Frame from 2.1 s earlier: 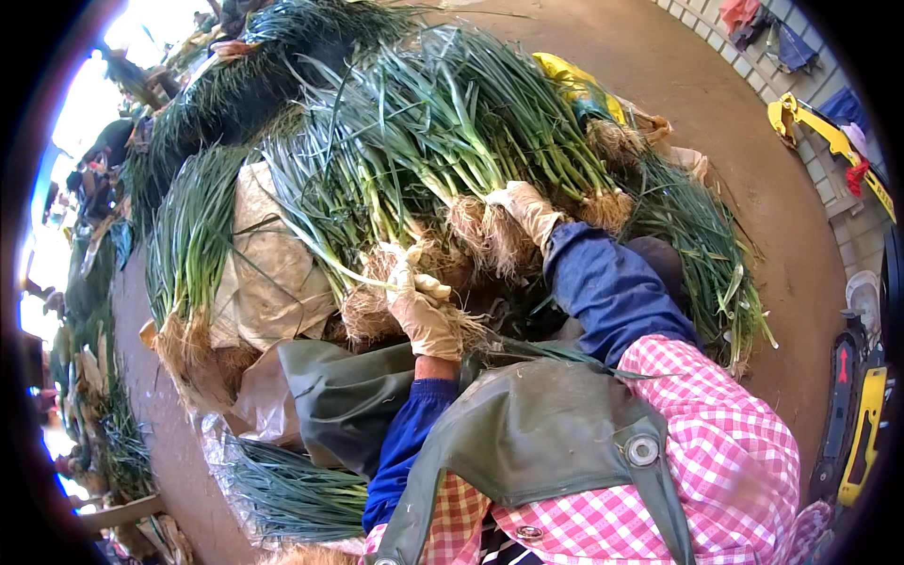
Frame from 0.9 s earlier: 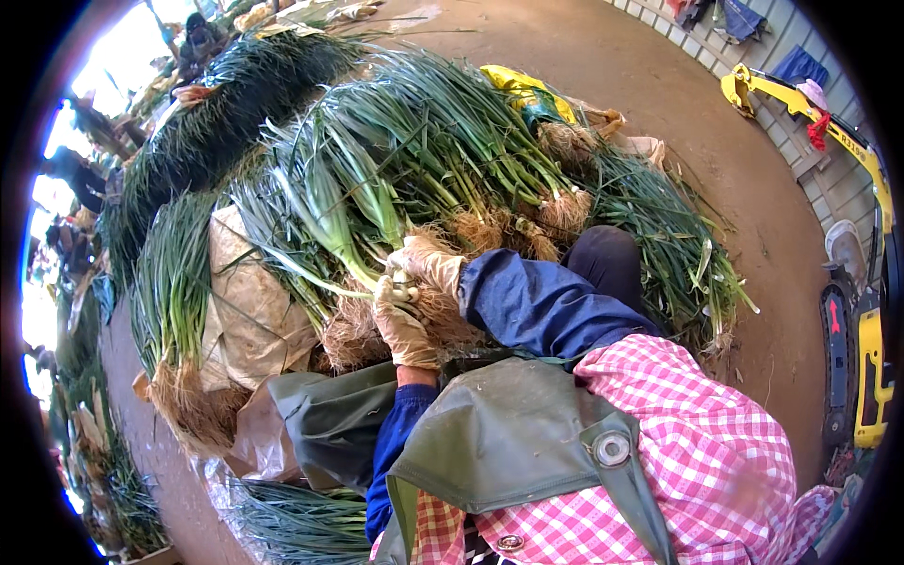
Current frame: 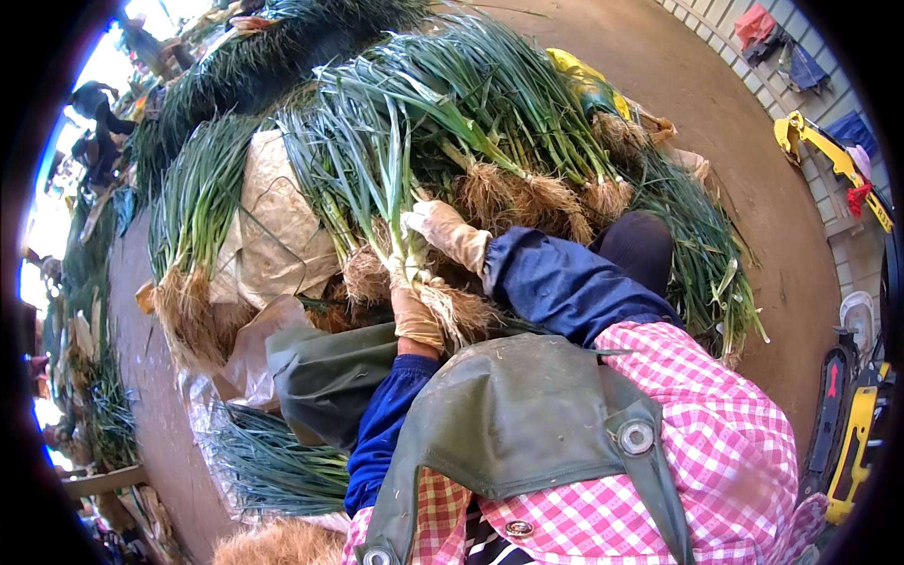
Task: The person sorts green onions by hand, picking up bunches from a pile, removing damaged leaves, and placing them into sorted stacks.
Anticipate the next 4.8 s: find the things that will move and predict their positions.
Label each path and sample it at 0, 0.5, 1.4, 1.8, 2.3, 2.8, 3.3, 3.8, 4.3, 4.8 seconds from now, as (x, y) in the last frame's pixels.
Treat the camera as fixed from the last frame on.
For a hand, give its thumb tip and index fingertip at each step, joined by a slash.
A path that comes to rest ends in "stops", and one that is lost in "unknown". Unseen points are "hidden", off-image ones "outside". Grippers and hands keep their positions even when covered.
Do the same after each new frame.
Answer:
bunch of green onions: (388, 205) (369, 203) (406, 175) (409, 178) (390, 169) (383, 186) (385, 184) (385, 185) (374, 188) (375, 188)
left hand: (396, 256)/(417, 254) (395, 253)/(409, 249) (459, 263)/(461, 256) (453, 256)/(456, 246) (431, 239)/(446, 232) (437, 241)/(445, 233) (438, 234)/(441, 224) (430, 243)/(432, 233) (415, 258)/(426, 252) (415, 244)/(423, 237)
right hand: (404, 215)/(403, 223) (464, 257)/(474, 270) (414, 196)/(409, 210) (432, 246)/(433, 246) (441, 262)/(432, 252) (479, 146)/(492, 138) (418, 164)/(416, 163) (437, 223)/(428, 230) (442, 251)/(436, 258) (763, 155)/(762, 154)

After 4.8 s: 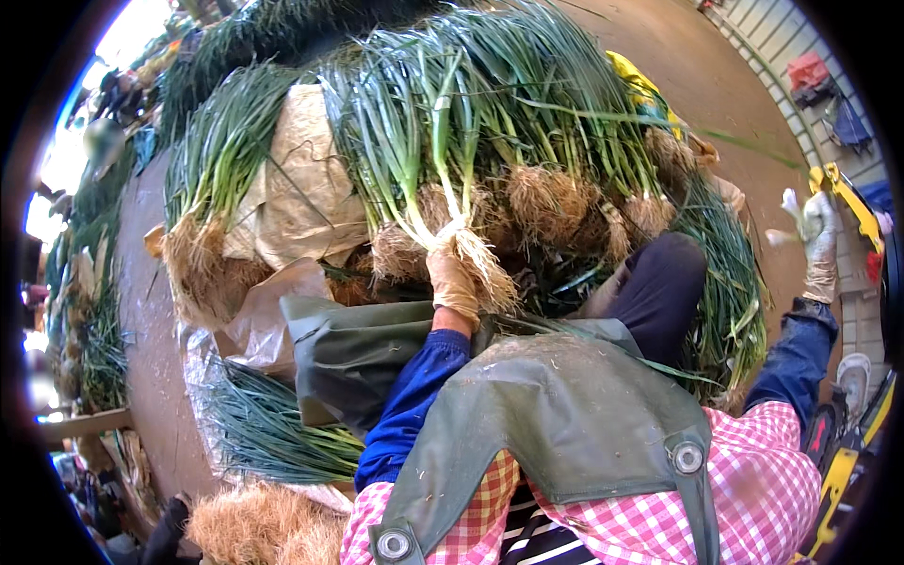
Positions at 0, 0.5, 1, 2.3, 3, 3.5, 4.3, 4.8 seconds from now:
bunch of green onions: (420, 162) (419, 160) (420, 173) (424, 171) (427, 171) (427, 169) (443, 177) (435, 180)
left hand: (452, 228)/(462, 223) (455, 225)/(476, 222) (466, 227)/(475, 217) (460, 236)/(479, 229) (456, 225)/(476, 217) (476, 234)/(481, 231) (477, 238)/(499, 233) (456, 233)/(468, 227)
right hand: (804, 209)/(802, 208) (510, 190)/(504, 201) (508, 180)/(513, 180) (443, 185)/(446, 194) (564, 165)/(544, 166) (669, 195)/(673, 191) (482, 170)/(479, 187) (508, 200)/(486, 193)

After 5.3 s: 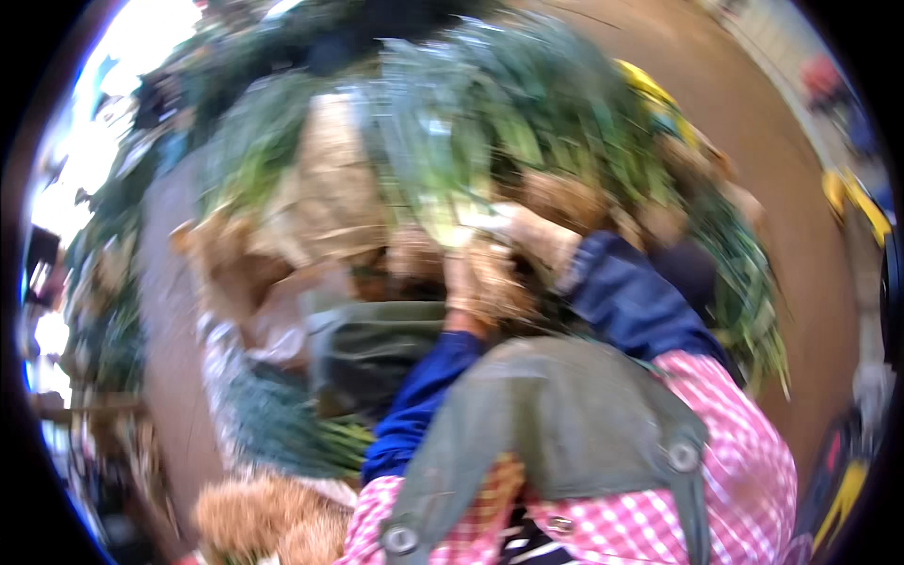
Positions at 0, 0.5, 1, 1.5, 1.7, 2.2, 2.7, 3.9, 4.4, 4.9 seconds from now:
bunch of green onions: (438, 177) (438, 172) (453, 175) (431, 174) (453, 181) (444, 194) (452, 177) (451, 176) (451, 184) (451, 195)
left hand: (467, 231)/(483, 236) (501, 228)/(502, 214) (502, 234)/(498, 223) (472, 236)/(484, 221) (503, 246)/(511, 242) (493, 243)/(500, 241) (513, 245)/(520, 242) (509, 246)/(517, 246) (501, 252)/(509, 249) (489, 258)/(495, 253)
right hand: (479, 223)/(482, 231) (491, 207)/(490, 222) (508, 224)/(511, 230) (586, 140)/(579, 144) (551, 168)/(564, 171) (513, 243)/(508, 240) (514, 225)/(519, 236) (489, 184)/(492, 202) (522, 211)/(522, 229) (485, 199)/(485, 214)

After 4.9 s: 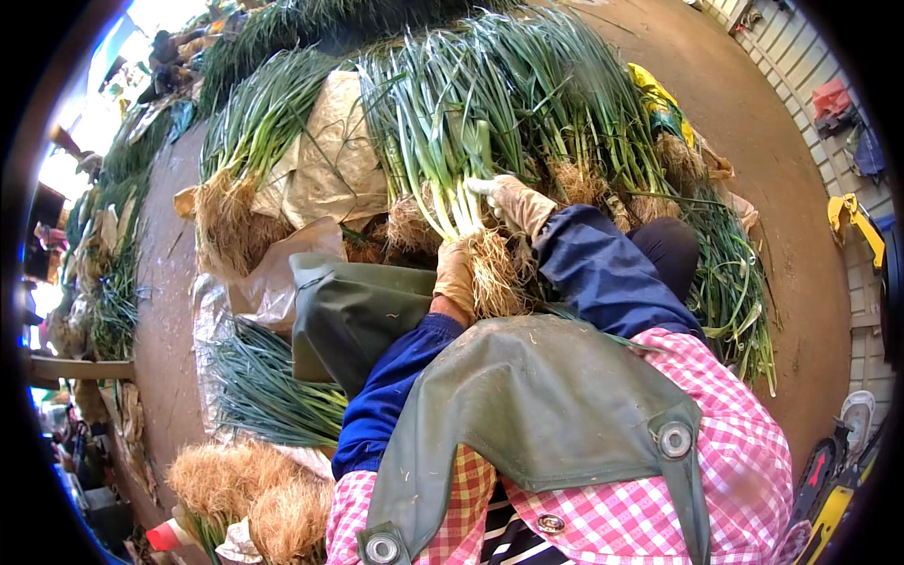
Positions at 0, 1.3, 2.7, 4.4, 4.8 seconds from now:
bunch of green onions: (445, 169) (449, 172) (465, 171) (459, 166) (457, 173)
left hand: (478, 230)/(484, 227) (483, 227)/(489, 226) (516, 220)/(517, 211) (475, 223)/(493, 216) (491, 226)/(501, 225)
right hand: (477, 175)/(477, 190) (530, 207)/(527, 215) (505, 176)/(495, 187) (493, 182)/(490, 189) (498, 224)/(504, 225)

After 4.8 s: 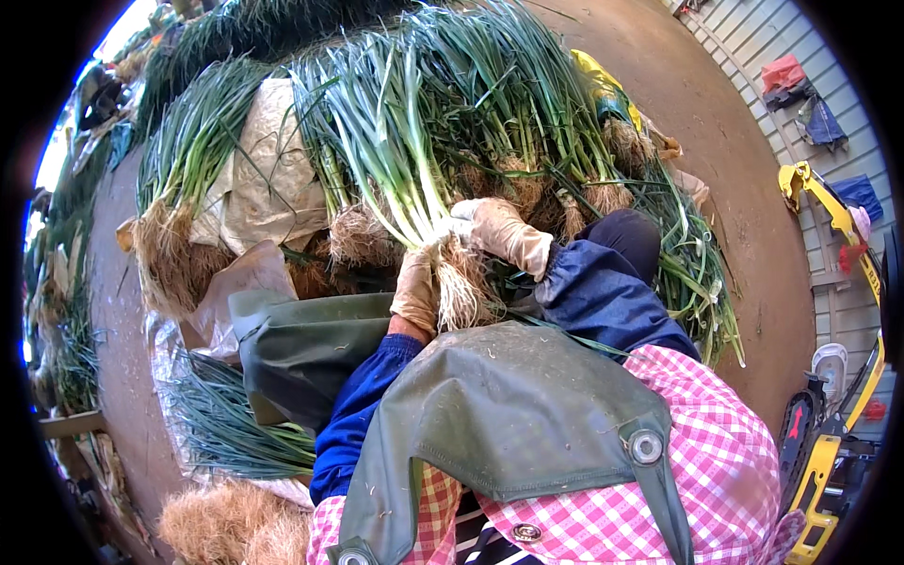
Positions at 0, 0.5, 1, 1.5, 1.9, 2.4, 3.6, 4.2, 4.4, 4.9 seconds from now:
bunch of green onions: (400, 177) (390, 169) (359, 157) (356, 159) (354, 154) (366, 181) (378, 173) (383, 169) (392, 177) (394, 169)
left hand: (440, 231)/(451, 229) (426, 227)/(440, 220) (388, 222)/(405, 209) (396, 219)/(412, 207) (399, 215)/(414, 205) (420, 219)/(432, 217) (409, 215)/(425, 206) (425, 229)/(436, 219) (449, 229)/(449, 219) (440, 225)/(449, 220)
right hand: (448, 228)/(453, 227) (454, 212)/(458, 226) (435, 148)/(434, 156) (421, 143)/(435, 147) (443, 114)/(431, 128) (417, 174)/(410, 185) (446, 155)/(441, 170) (424, 142)/(424, 152) (431, 152)/(440, 149) (466, 187)/(463, 182)

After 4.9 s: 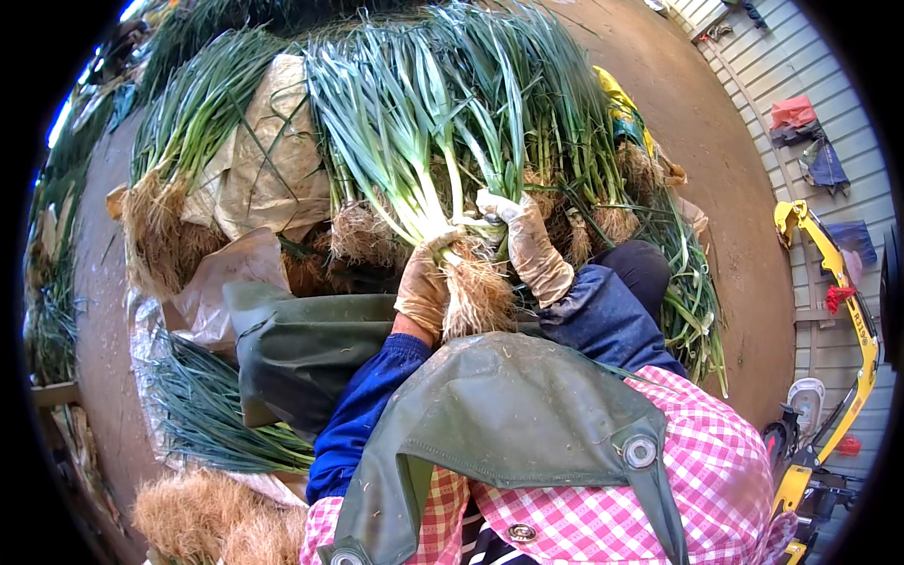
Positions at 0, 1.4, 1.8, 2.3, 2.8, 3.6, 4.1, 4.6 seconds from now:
bunch of green onions: (407, 169) (405, 168) (400, 172) (408, 174) (292, 103) (268, 108) (331, 141) (293, 80)
left hand: (449, 234)/(459, 229) (437, 236)/(454, 225) (419, 286)/(411, 265) (128, 246)/(113, 212) unknown
right hand: (482, 198)/(479, 193) (648, 219)/(638, 207) (392, 170)/(375, 178) (611, 106)/(595, 104) (694, 180)/(684, 178) outside (301, 3)/(260, 2) (554, 100)/(546, 106)

